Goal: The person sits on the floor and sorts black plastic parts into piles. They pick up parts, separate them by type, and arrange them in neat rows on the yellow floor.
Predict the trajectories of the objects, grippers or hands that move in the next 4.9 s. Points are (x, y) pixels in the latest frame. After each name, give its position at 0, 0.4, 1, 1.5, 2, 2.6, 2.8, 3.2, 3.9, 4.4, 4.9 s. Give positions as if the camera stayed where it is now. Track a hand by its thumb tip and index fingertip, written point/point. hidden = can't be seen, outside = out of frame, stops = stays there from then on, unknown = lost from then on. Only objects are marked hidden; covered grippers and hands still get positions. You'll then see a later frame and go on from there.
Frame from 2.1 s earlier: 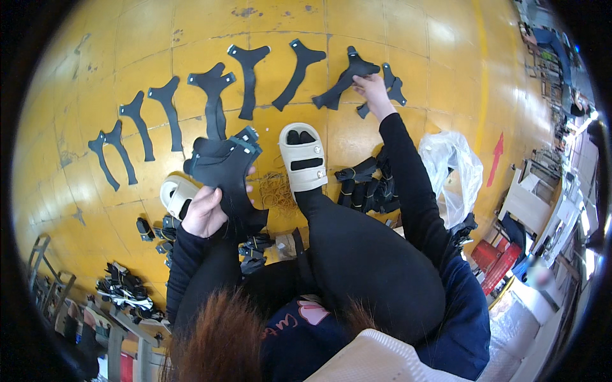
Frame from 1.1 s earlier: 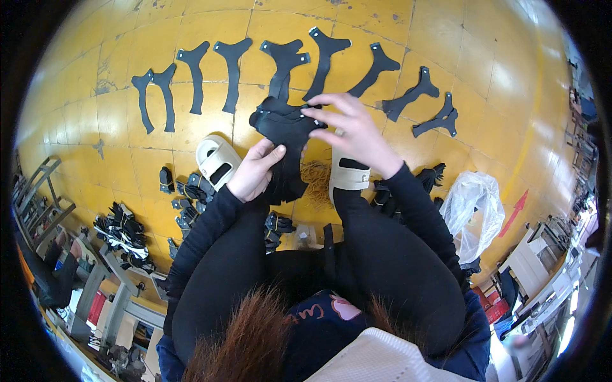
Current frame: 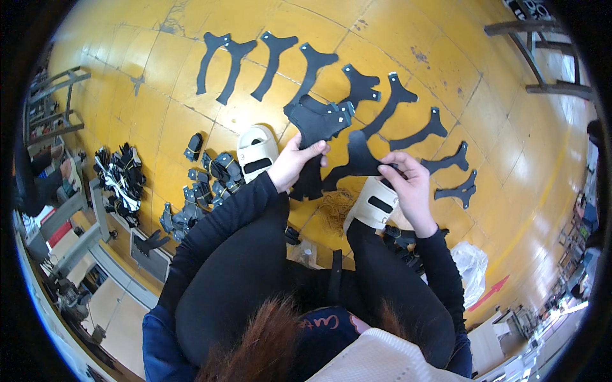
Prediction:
stack of black Y-shaped parts: (315, 129) (309, 139) (204, 77) (200, 67) (197, 76) (307, 127) (313, 128) (314, 133) (320, 124) (313, 118) (299, 116)
black Y-shaped part: (358, 164) (345, 120) (311, 127) (393, 186) (363, 182) (425, 168) (443, 146) (443, 81) (442, 71) stops
black Y-shaped part: hidden hidden hidden hidden hidden hidden hidden (316, 134) (332, 130) (322, 143) (366, 160)
left hand: (324, 143)/(323, 138) (307, 166)/(305, 165) (220, 86)/(221, 86) (208, 71)/(205, 70) (204, 78)/(213, 80) (293, 132)/(310, 132) (301, 140)/(315, 135) (299, 138)/(309, 136) (317, 134)/(322, 129) (313, 134)/(318, 129) (303, 126)/(306, 119)
right hand: (381, 168)/(382, 159) (369, 126)/(360, 112) (331, 131)/(324, 124) (409, 198)/(406, 188) (385, 188)/(381, 180) (441, 180)/(441, 171) (457, 152)/(456, 145) (461, 80)/(461, 69) (362, 127)/(362, 127) (353, 166)/(359, 163) (390, 159)/(385, 149)

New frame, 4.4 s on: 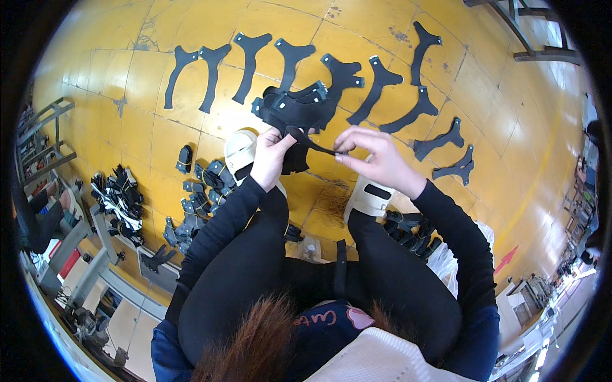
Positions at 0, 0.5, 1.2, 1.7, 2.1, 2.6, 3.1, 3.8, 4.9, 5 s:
stack of black Y-shaped parts: (295, 115) (280, 115) (309, 128) (311, 131) (286, 124) (293, 130) (298, 134) (306, 145) (143, 99) (148, 100)
black Y-shaped part: (306, 140) (352, 151) (370, 90) stops
black Y-shaped part: hidden hidden (309, 128) (315, 130) (374, 126) (446, 181) (450, 183) (362, 107) (168, 64) (174, 63)
left hand: (297, 132)/(302, 125) (285, 125)/(288, 117) (310, 143)/(311, 133) (310, 145)/(314, 132) (288, 135)/(294, 131) (292, 142)/(298, 138) (306, 155)/(308, 146) (327, 156)/(338, 150) (150, 85)/(162, 76) (151, 87)/(164, 80)
right hand: (341, 159)/(346, 155) (377, 146)/(372, 137) (397, 91)/(399, 86) (342, 129)/(345, 129) (402, 128)/(398, 127) (459, 186)/(456, 186) (457, 188)/(455, 187) (378, 104)/(377, 99) (393, 129)/(388, 125) (393, 130)/(388, 126)

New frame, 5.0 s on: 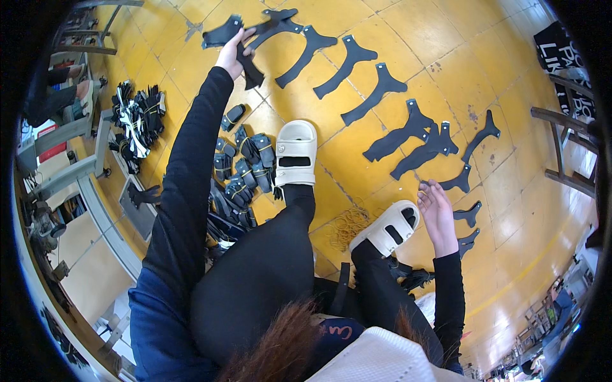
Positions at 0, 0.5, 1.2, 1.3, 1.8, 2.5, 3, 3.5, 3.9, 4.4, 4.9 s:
stack of black Y-shaped parts: (229, 38) (267, 56) (355, 128) (354, 132) (355, 136) (362, 159) (365, 163) (364, 165) (364, 166) (360, 164) (358, 163)
black Y-shaped part: hidden hidden (368, 130) (367, 134) (386, 166) (402, 167) (443, 219) (456, 177) stops
black Y-shaped part: hidden hidden hidden hidden hidden hidden (374, 163) (374, 166) (382, 170) (383, 174) (415, 160)
left hand: (241, 28)/(255, 30) (263, 56)/(285, 54) (353, 140)/(359, 138) (352, 145)/(358, 144) (355, 154)/(362, 154) (366, 185)/(366, 179) (358, 171)/(365, 169) (357, 173)/(363, 172) (362, 176)/(370, 167) (363, 180)/(369, 172) (366, 188)/(371, 172)
right hand: (434, 187)/(430, 182) (425, 179)/(420, 172) (397, 147)/(400, 127) (395, 151)/(399, 135) (405, 174)/(409, 169) (394, 178)/(388, 174) (430, 222)/(434, 217) (443, 193)/(445, 192) (415, 182)/(410, 172) (407, 182)/(401, 173) (436, 170)/(433, 162)

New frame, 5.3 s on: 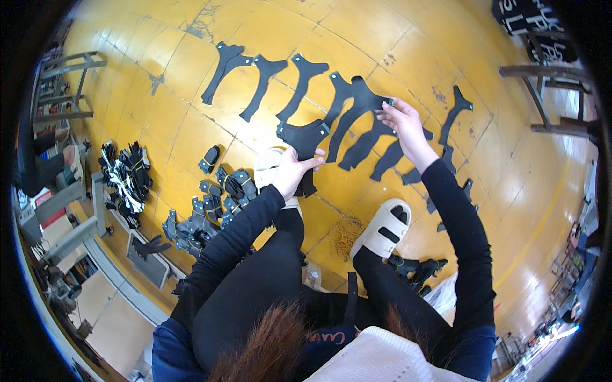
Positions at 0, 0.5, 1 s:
stack of black Y-shaped parts: (304, 143) (254, 122) (268, 122)
black Y-shaped part: (361, 105) (289, 80) (290, 76)
left hand: (322, 159)/(317, 146) (243, 124)/(268, 117) (262, 126)/(275, 124)
right hand: (385, 104)/(381, 103) (312, 78)/(310, 77) (301, 87)/(296, 81)

